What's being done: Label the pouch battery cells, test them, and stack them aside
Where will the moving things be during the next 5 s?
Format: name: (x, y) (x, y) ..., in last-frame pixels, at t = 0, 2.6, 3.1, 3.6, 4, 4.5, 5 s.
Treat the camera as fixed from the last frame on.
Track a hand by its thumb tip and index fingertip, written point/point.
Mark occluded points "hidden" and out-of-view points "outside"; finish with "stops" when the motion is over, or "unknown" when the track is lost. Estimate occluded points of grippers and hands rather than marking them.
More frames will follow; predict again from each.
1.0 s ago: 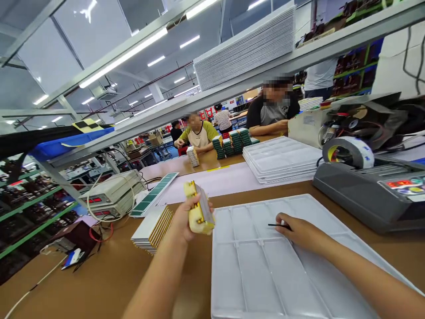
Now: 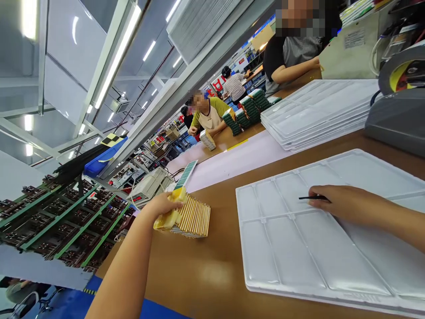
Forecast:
yellow plastic battery jig: (171, 210) (261, 218) stops
left hand: (185, 203)/(179, 195) (185, 192)/(181, 185) (180, 191)/(176, 186) (189, 192)/(181, 185) (185, 198)/(173, 189) (176, 202)/(167, 196) (181, 207)/(173, 200)

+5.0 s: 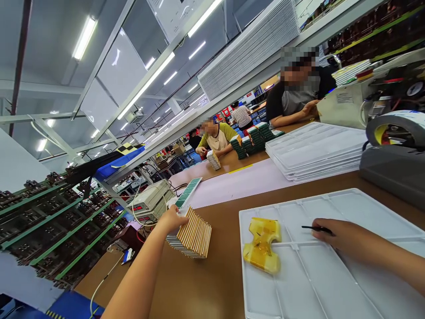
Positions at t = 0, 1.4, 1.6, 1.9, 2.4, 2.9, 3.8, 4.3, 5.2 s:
stack of yellow-edged pouch cells: (191, 234) (191, 229) (193, 227) (198, 215) (203, 207) (208, 199) (248, 162) (252, 152) (253, 154)
thin black stick tool: (317, 229) (322, 230) (321, 230) (319, 229) (315, 226) (319, 227) hidden hidden (312, 220)
left hand: (186, 221)/(179, 213) (205, 242)/(204, 239) (206, 239)/(204, 237) (209, 233)/(204, 230) unknown

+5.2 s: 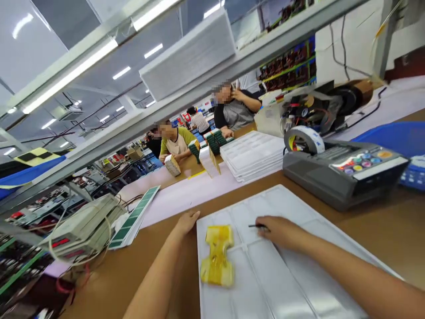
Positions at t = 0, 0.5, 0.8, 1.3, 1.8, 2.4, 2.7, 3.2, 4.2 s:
yellow plastic battery jig: (218, 255) (209, 245) (186, 256) (143, 278) stops
white plastic compartment tray: (272, 257) (272, 257) (272, 257) (272, 257) (272, 257) (240, 233) (228, 229) (230, 218) (253, 186)
thin black stick tool: (258, 226) (261, 228) (281, 227) (282, 228) (269, 229) (261, 233) (281, 208) (290, 207) (292, 215)
left hand: (200, 214)/(199, 216) (214, 241)/(202, 228) unknown
right hand: (260, 234)/(256, 232) (269, 242)/(261, 229) (290, 236)/(280, 225) (290, 236)/(285, 232) (267, 235)/(270, 235) (256, 231)/(258, 233) (267, 208)/(273, 219) (260, 212)/(258, 201) (267, 211)/(273, 205)

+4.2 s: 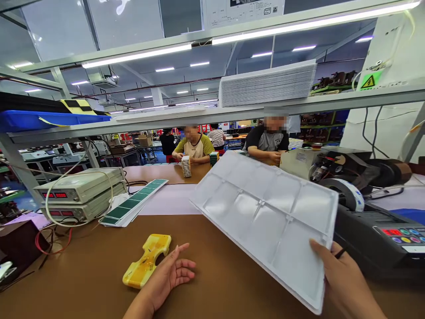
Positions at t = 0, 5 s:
white plastic compartment tray: (269, 213) (218, 267)
left hand: (178, 247)/(188, 245) (193, 276)/(199, 269)

